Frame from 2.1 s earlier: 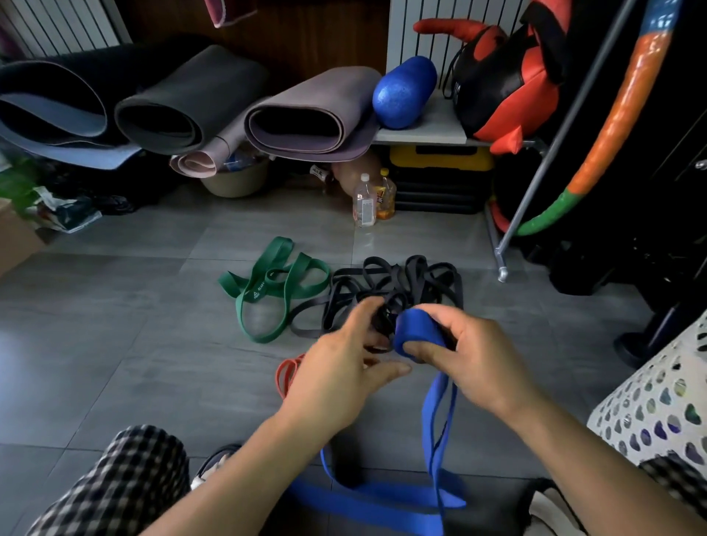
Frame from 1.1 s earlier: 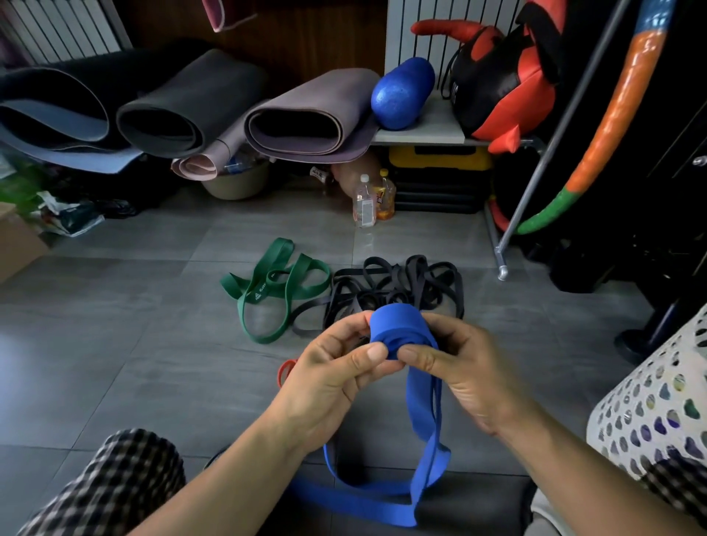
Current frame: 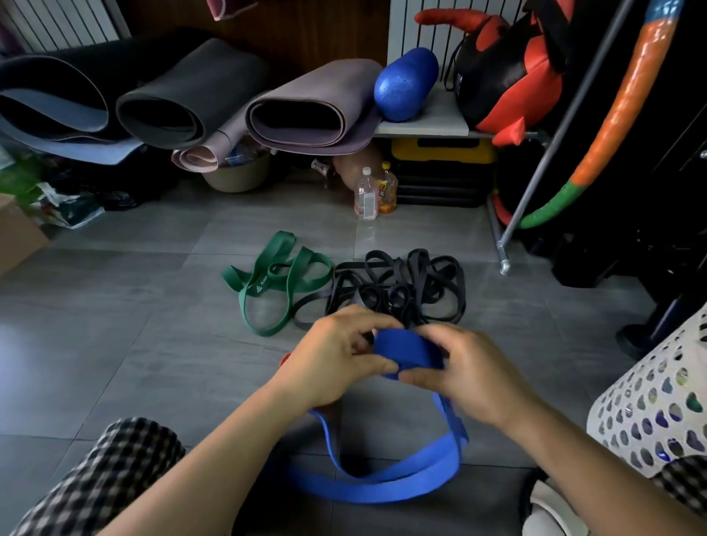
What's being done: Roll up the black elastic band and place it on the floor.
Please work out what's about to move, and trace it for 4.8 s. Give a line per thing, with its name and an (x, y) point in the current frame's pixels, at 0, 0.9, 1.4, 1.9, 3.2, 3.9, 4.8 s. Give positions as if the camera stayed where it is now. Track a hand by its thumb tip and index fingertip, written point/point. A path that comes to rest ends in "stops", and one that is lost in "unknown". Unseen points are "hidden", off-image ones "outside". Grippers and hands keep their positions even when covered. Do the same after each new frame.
blue elastic band: (405, 349) (398, 317) (401, 342) (412, 314) (433, 295) (436, 306) (410, 309)
left hand: (392, 365)/(408, 329) (398, 338)/(386, 310) (393, 358)/(401, 319) (418, 338)/(401, 316) (414, 319)/(415, 289) (418, 324)/(412, 294) (398, 326)/(396, 302)
right hand: (391, 373)/(395, 341) (401, 337)/(398, 304) (397, 365)/(396, 326) (418, 336)/(413, 305) (453, 311)/(443, 276) (443, 328)/(445, 287) (421, 328)/(413, 297)

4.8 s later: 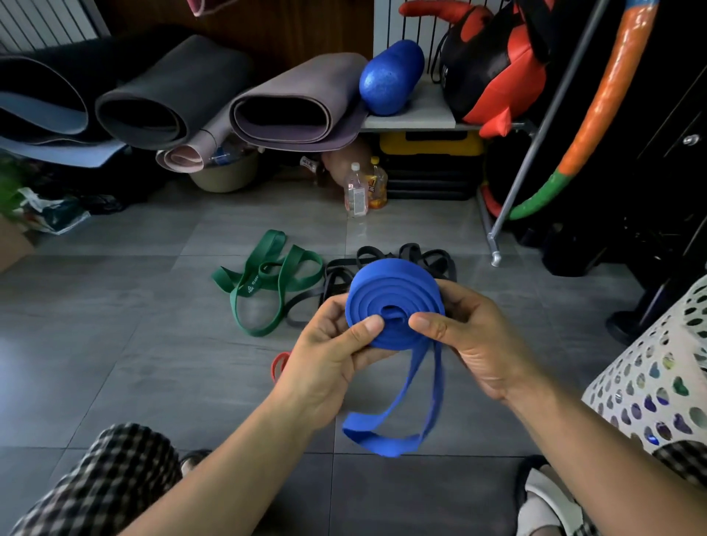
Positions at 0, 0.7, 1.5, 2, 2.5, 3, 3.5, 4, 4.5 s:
blue elastic band: (393, 304) (386, 314) (373, 325) (371, 311) (371, 334) (355, 294) (364, 351) (361, 317) (361, 324)
left hand: (382, 322)/(380, 298) (379, 321)/(369, 301) (357, 327)/(361, 301) (353, 315)/(355, 295) (365, 337)/(359, 301) (343, 298)/(342, 278) (353, 375)/(363, 313) (350, 326)/(342, 305) (351, 334)/(340, 306)
right hand: (403, 324)/(396, 292) (411, 329)/(391, 304) (379, 315)/(380, 291) (389, 310)/(377, 299) (383, 337)/(378, 307) (383, 312)/(364, 296) (370, 363)/(378, 342) (398, 305)/(389, 284) (385, 323)/(377, 311)

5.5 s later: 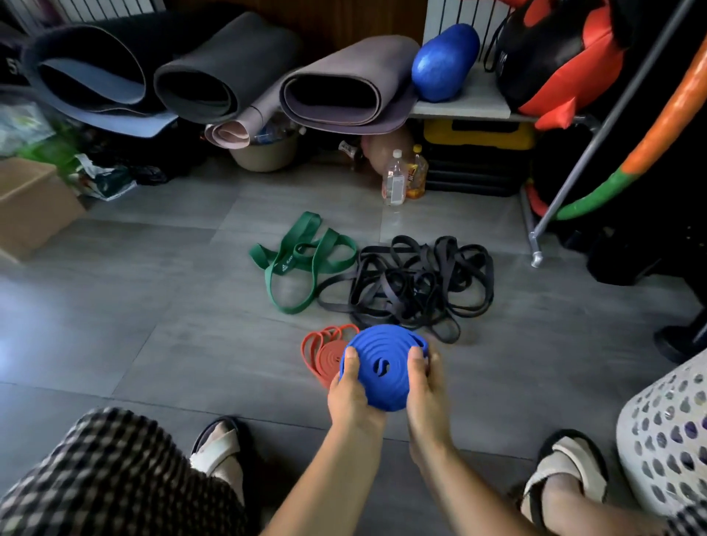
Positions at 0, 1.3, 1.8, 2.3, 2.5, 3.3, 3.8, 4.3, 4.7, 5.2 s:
blue elastic band: (383, 366) (385, 375) (398, 353) (335, 315) (329, 328) (330, 340) (328, 341) (328, 340) (334, 317) (328, 322)
left hand: (355, 346)/(369, 351) (356, 341)/(336, 329) (372, 351)/(351, 324) (359, 343)/(356, 330) (360, 344)/(354, 332) (343, 396)/(322, 355) (354, 383)/(323, 340) (352, 384)/(324, 340) (347, 382)/(339, 348) (330, 348)/(321, 335)
right hand: (406, 345)/(403, 341) (384, 352)/(380, 344) (397, 332)/(395, 324) (317, 303)/(305, 300) (307, 322)/(298, 329) (296, 337)/(305, 338) (300, 338)/(303, 336) (299, 342)/(302, 333) (296, 346)/(296, 337) (356, 361)/(363, 355)

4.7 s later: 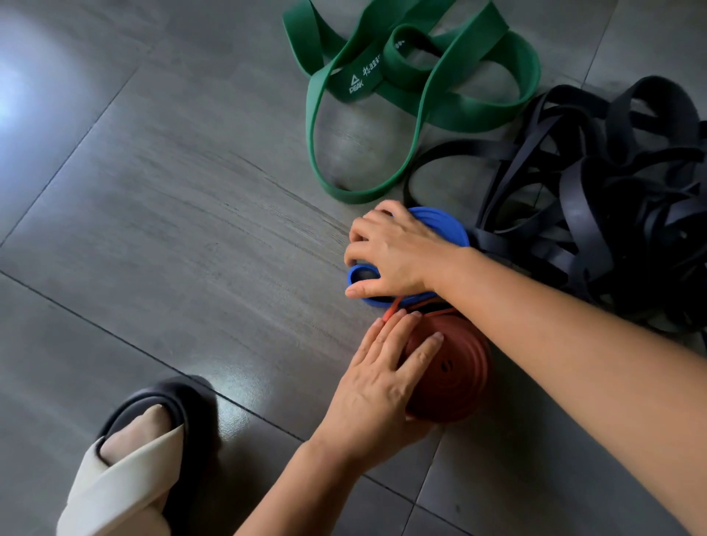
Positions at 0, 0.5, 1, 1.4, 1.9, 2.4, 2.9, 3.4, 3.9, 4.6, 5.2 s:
blue elastic band: (433, 234) (424, 252) stops
red coiled elastic band: (444, 366) (456, 370) (462, 379) (465, 402) stops
black elastic band: (580, 210) (580, 210) (580, 210) (580, 210) (591, 174) (701, 195) hidden hidden hidden hidden hidden
left hand: (433, 417)/(436, 331) (418, 334)/(404, 289) (441, 299)/(452, 291) (465, 332)/(449, 309) (465, 332)/(446, 307) (479, 335)/(459, 277) (527, 533)/(438, 403) unknown
right hand: (340, 287)/(346, 258) (458, 361)/(470, 342) (460, 356)/(462, 339) (508, 294)/(509, 275) (582, 197)/(603, 182) (673, 210)/(647, 218) unknown

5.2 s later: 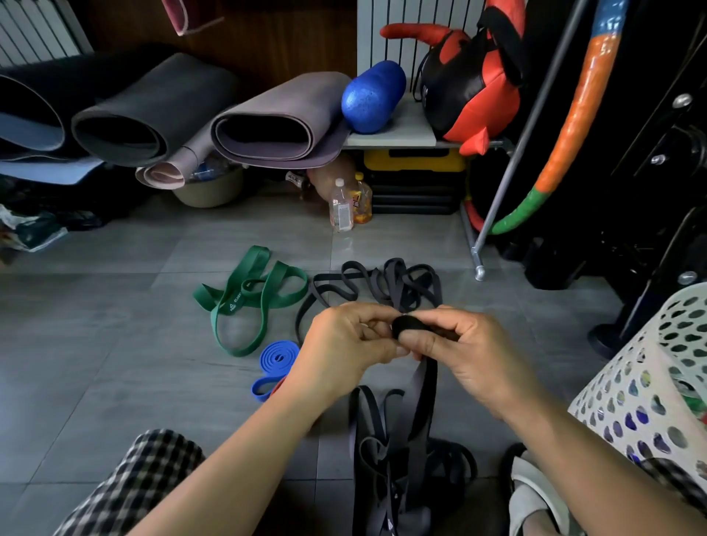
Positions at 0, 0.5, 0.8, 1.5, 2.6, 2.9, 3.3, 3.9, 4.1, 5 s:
black elastic band: (408, 327) (414, 327) (410, 312) (411, 321) (419, 323) (411, 312) (416, 301) (416, 279) (411, 300) (401, 283)
left hand: (405, 348)/(412, 322) (407, 343)/(413, 315) (412, 332)/(405, 306) (394, 318)/(408, 321) (412, 338)/(417, 306) (407, 327)/(406, 298) (411, 316)/(408, 297) (403, 295)/(403, 273) (401, 313)/(403, 278) (392, 293)/(384, 275)
right hand: (402, 338)/(391, 320) (410, 338)/(393, 309) (419, 334)/(410, 305) (401, 330)/(402, 304) (412, 333)/(412, 316) (404, 329)/(401, 303) (406, 311)/(404, 298) (403, 297)/(403, 288) (403, 318)/(403, 304) (396, 299)/(393, 282)

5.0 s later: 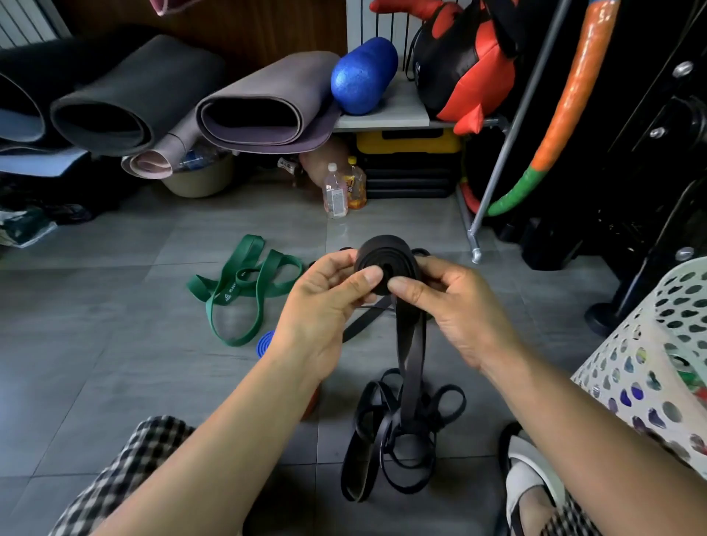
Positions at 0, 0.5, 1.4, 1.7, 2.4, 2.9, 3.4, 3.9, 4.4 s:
black elastic band: (387, 263) (327, 275) (224, 311) (251, 355) (266, 329) (234, 317) (203, 299) (242, 329) (332, 319)
black elastic band: (433, 418) (433, 418) (381, 371) (422, 268) (473, 355) (481, 370) stops
black elastic band: hidden hidden hidden hidden (407, 473) (359, 419) (386, 415) (441, 258) (402, 402)
left hand: (381, 275)/(372, 257) (327, 274)/(331, 251) (224, 314)/(228, 290) (251, 363)/(253, 334) (266, 332)/(269, 300) (232, 326)/(246, 293) (220, 313)/(213, 280) (251, 332)/(254, 305) (337, 324)/(341, 298)
right hand: (386, 281)/(382, 264) (383, 337)/(381, 301) (387, 351)/(392, 342) (458, 161)/(480, 155) (448, 279)/(446, 269) (358, 411)/(349, 403) (379, 406)/(379, 408) (506, 142)/(507, 161) (334, 330)/(333, 299)

